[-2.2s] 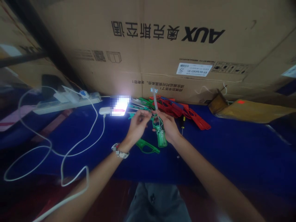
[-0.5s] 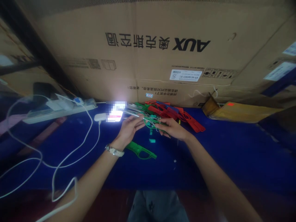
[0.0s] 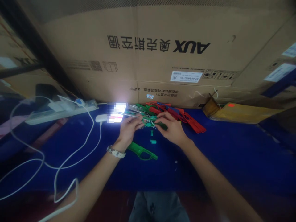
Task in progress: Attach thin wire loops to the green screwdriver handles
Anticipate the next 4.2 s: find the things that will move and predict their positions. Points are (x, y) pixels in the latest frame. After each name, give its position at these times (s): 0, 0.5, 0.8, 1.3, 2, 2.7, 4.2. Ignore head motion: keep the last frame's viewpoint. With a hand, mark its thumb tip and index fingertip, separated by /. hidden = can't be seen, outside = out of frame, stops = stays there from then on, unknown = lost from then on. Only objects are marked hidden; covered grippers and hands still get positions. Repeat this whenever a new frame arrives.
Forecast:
right hand: (157, 125)/(155, 123) (157, 126)/(156, 125) (156, 125)/(158, 124) (156, 128)/(161, 121) (155, 130)/(157, 132) (154, 132)/(156, 129) (154, 130)/(151, 125)

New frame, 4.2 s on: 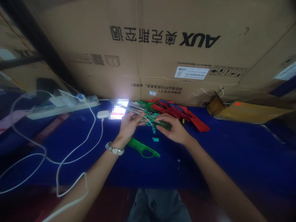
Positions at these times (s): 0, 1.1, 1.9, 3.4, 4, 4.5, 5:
right hand: (157, 127)/(154, 122) (155, 125)/(155, 125) (156, 124)/(156, 123) (156, 125)/(156, 126) (156, 125)/(159, 115) (156, 125)/(158, 126) (156, 124)/(156, 121)

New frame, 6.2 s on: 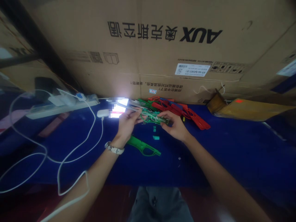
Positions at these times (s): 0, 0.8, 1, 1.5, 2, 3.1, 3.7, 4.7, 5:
green handle assembly with metal shaft and wires: (149, 116) (153, 121) (152, 121) (162, 121) (165, 123) (166, 123) (167, 123) (171, 122) (171, 122)
small teal plastic trigger piece: (156, 138) (156, 138) (156, 138) (156, 138) (156, 138) (156, 138) (156, 138) (159, 119) (159, 117)
left hand: (144, 110)/(141, 109) (148, 111)/(148, 116) (149, 112)/(148, 117) (160, 110)/(160, 113) (164, 111)/(163, 112) (162, 109)/(159, 113) (158, 140)/(157, 135) (163, 122)/(163, 122) (161, 117)/(161, 120)
right hand: (160, 124)/(158, 118) (154, 119)/(155, 123) (152, 120)/(155, 125) (156, 113)/(153, 120) (158, 112)/(154, 116) (159, 113)/(154, 116) (161, 112)/(158, 117) (166, 109)/(161, 113) (166, 108)/(161, 112)

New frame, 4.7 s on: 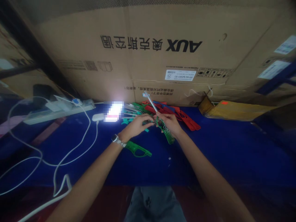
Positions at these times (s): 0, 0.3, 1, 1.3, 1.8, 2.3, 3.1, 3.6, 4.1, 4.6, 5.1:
green handle assembly with metal shaft and wires: (161, 124) (161, 125) (161, 125) (160, 125) (160, 125) (159, 125) (159, 126) stops
small teal plastic trigger piece: (151, 122) (150, 120) (152, 119) (152, 119) (151, 118) (154, 123) (157, 126) (153, 127) hidden hidden hidden
left hand: (155, 125)/(155, 125) (152, 119)/(153, 122) (153, 123)/(152, 116) (152, 122)/(153, 117) (151, 121)/(151, 118) (154, 126)/(154, 123) (157, 126)/(156, 128) (155, 125)/(154, 128) (158, 124)/(156, 126) (157, 123)/(154, 124) (157, 123)/(155, 123)
right hand: (156, 112)/(153, 116) (156, 111)/(152, 116) (156, 111)/(153, 114) (155, 111)/(152, 114) (156, 111)/(152, 113) (153, 113)/(151, 115) (153, 116)/(151, 116) stops

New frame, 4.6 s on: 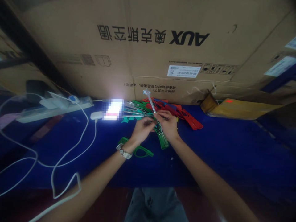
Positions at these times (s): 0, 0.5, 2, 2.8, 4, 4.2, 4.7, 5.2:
left hand: (159, 122)/(156, 123) (158, 122)/(156, 122) (158, 122)/(157, 121) (156, 121)/(155, 128) (157, 121)/(155, 123) (159, 120)/(157, 123) (160, 129)/(162, 128) (160, 127)/(162, 124)

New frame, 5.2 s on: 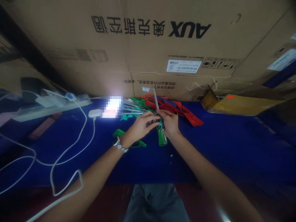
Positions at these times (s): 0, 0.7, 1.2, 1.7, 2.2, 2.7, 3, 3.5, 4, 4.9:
green handle assembly with metal shaft and wires: (160, 123) (159, 124) (159, 124) (160, 123) (159, 123) (159, 123) (160, 123) (156, 121) (155, 120) (154, 119)
left hand: (159, 124)/(161, 121) (159, 121)/(159, 122) (159, 124)/(160, 124) (163, 137)/(163, 126) (160, 131)/(161, 124) (158, 131)/(159, 124) (159, 129)/(160, 117) (156, 127)/(156, 121) (155, 126)/(155, 120) (150, 124)/(156, 121)
right hand: (157, 110)/(158, 111) (156, 111)/(156, 112) (156, 111)/(156, 112) (158, 109)/(159, 111) (157, 110)/(157, 112) (156, 110)/(156, 112) (157, 109)/(157, 111) (151, 112)/(150, 114) (156, 115)/(154, 116) (158, 124)/(158, 125)

